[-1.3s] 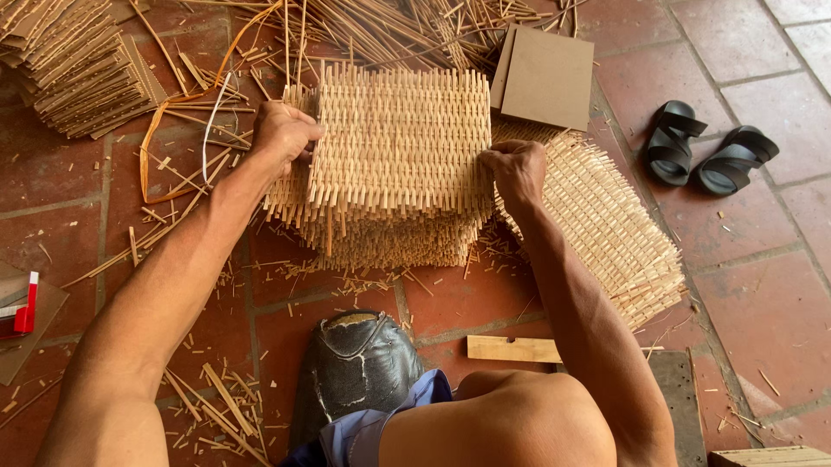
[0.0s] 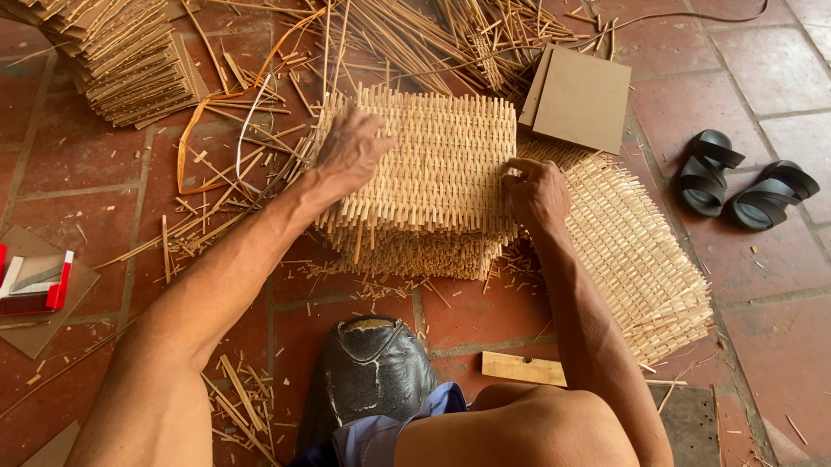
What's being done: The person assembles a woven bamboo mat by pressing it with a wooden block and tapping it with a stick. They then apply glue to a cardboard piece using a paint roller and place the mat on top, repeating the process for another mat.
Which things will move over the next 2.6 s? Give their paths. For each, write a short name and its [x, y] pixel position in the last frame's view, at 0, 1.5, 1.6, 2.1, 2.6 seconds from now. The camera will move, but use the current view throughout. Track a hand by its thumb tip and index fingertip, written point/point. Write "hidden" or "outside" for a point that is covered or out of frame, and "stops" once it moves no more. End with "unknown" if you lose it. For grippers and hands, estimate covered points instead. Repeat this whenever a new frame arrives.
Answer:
left hand: [379, 132]/[394, 142] [445, 182]/[418, 130] [439, 180]/[411, 130] [582, 397]/[557, 381] outside/[591, 462]
right hand: [506, 169]/[502, 163] [582, 179]/[579, 154] [680, 247]/[677, 221] outside outside

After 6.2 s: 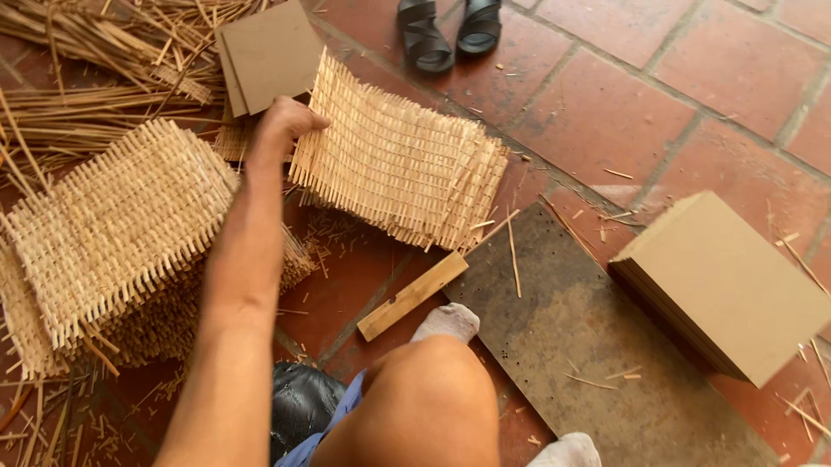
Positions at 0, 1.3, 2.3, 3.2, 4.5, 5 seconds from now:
woven bamboo mat: [386, 156] [565, 356] [579, 353] [585, 361] [592, 360] [592, 360]
flat wooden block: [413, 296] [413, 296] [413, 296] [413, 296] [565, 367] [568, 371]
left hand: [330, 122]/[323, 123] [500, 300]/[501, 289] [513, 329]/[526, 274] [515, 344]/[529, 286] [547, 383]/[575, 357] [545, 388]/[576, 360]
right hand: [614, 442]/[636, 438] [615, 452]/[630, 449] [639, 463]/[660, 453] [632, 430]/[635, 431] [627, 464]/[631, 458] [626, 461]/[630, 456]

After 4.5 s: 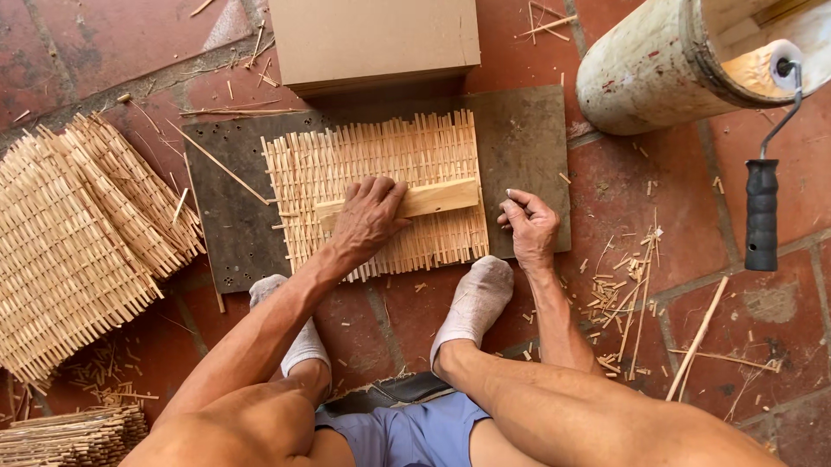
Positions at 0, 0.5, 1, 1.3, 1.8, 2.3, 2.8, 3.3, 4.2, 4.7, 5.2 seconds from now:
flat bamboo stick: [541, 316] [541, 316] [541, 316] [541, 316] [542, 317] [516, 180] [476, 156] [504, 122] [468, 116] [480, 113] [485, 117]
left hand: [410, 223]/[402, 182] [413, 228]/[406, 183] [398, 232]/[401, 202] [381, 228]/[390, 208] [379, 242]/[386, 214] [407, 225]/[413, 215] [430, 205]/[431, 198] [396, 217]/[379, 177] [415, 222]/[401, 184] [419, 220]/[406, 178] [417, 215]/[399, 177]
right hand: [507, 203]/[507, 193] [503, 204]/[503, 195] [589, 306]/[595, 293] [596, 335]/[600, 324] [524, 309]/[531, 310] [524, 183]/[520, 171] [471, 159]/[466, 166] [496, 114]/[491, 114] [474, 132]/[479, 134] [481, 106]/[481, 94] [483, 101]/[473, 101]

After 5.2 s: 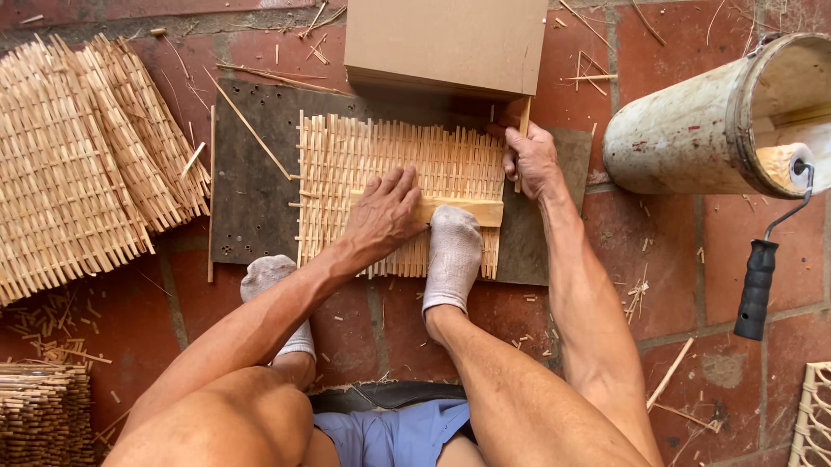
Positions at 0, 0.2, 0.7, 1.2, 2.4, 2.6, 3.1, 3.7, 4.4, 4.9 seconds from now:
flat bamboo stick: [522, 145] [544, 166] [545, 163] [540, 156] [517, 157] [502, 154] [479, 148] [489, 145] [455, 141] [423, 133]
left hand: [425, 222]/[414, 182] [424, 219]/[414, 181] [423, 216]/[411, 187] [422, 214]/[410, 188] [427, 211]/[415, 181] [429, 212]/[416, 184] [430, 222]/[416, 176] [421, 235]/[403, 173] [424, 232]/[411, 173] [406, 233]/[385, 169]
right hand: [514, 129]/[502, 126] [547, 132]/[530, 141] [528, 152]/[525, 148] [524, 144]/[518, 143] [501, 143]/[494, 144] [486, 141]/[481, 143] [465, 135]/[460, 135] [468, 131]/[463, 132] [432, 123]/[427, 126] [401, 120]/[396, 123]

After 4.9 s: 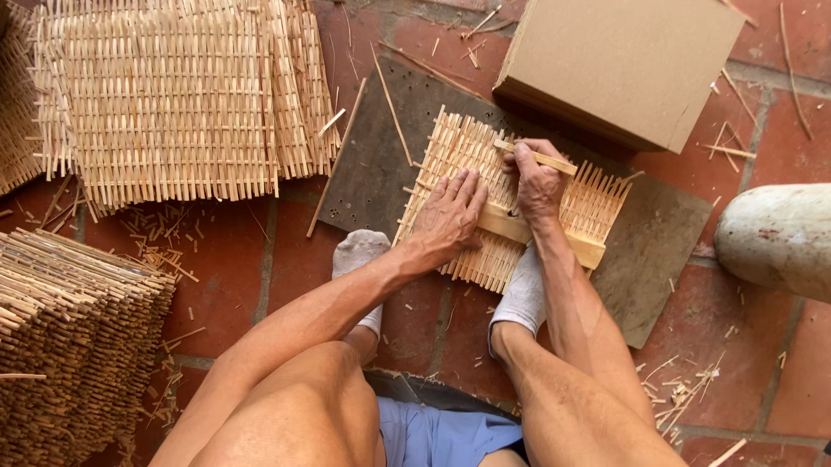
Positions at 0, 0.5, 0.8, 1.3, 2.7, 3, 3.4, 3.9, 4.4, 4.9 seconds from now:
flat bamboo stick: [536, 157] [524, 150] [524, 148] [506, 142] [559, 159] [581, 182] [592, 179] [550, 169] [533, 156] [635, 207]
left hand: [482, 246]/[483, 179] [483, 248]/[480, 178] [480, 248]/[480, 181] [482, 245]/[479, 179] [473, 235]/[479, 173] [483, 232]/[496, 176] [482, 243]/[488, 181] [488, 220]/[494, 178] [495, 204]/[504, 174] [505, 249]/[518, 187]
right hand: [521, 139]/[514, 140] [508, 130]/[501, 131] [507, 129]/[499, 132] [484, 121]/[478, 124] [544, 140]/[535, 145] [569, 165]/[561, 167] [574, 162]/[564, 165] [533, 151]/[526, 155] [516, 136]/[508, 139] [614, 185]/[608, 188]

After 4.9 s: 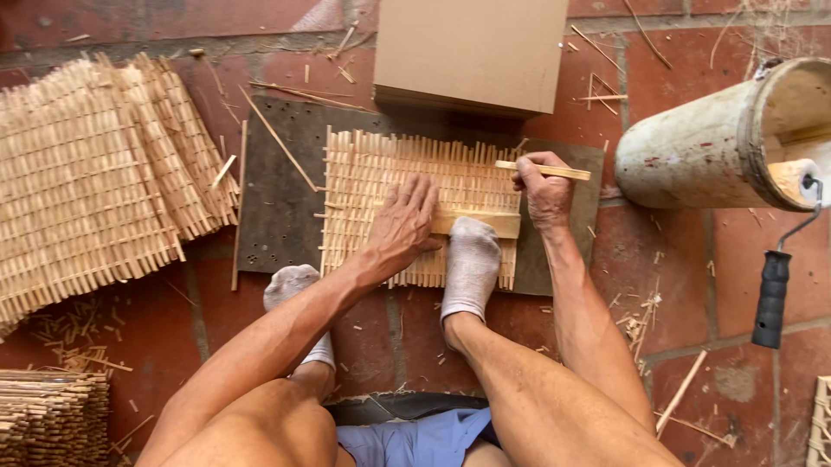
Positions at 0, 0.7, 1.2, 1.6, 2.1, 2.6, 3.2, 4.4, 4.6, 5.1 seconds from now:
flat bamboo stick: [543, 170] [504, 164] [564, 162] [572, 314] [548, 361] [497, 307] [486, 296] [437, 318] [429, 320] [406, 316]
left hand: [444, 242]/[436, 181] [440, 246]/[448, 189] [439, 245]/[453, 189] [446, 228]/[449, 217] [433, 226]/[437, 210] [409, 259]/[431, 222] [410, 242]/[425, 214] [369, 234]/[406, 212] [370, 243]/[406, 214] [370, 260]/[410, 214]
right hand: [518, 155]/[515, 160] [494, 152]/[492, 156] [547, 147]/[543, 149] [555, 301]/[556, 291] [492, 304]/[493, 285] [498, 324]/[496, 305] [492, 310]/[492, 292] [432, 314]/[434, 298] [425, 307]/[428, 291] [405, 311]/[403, 299]

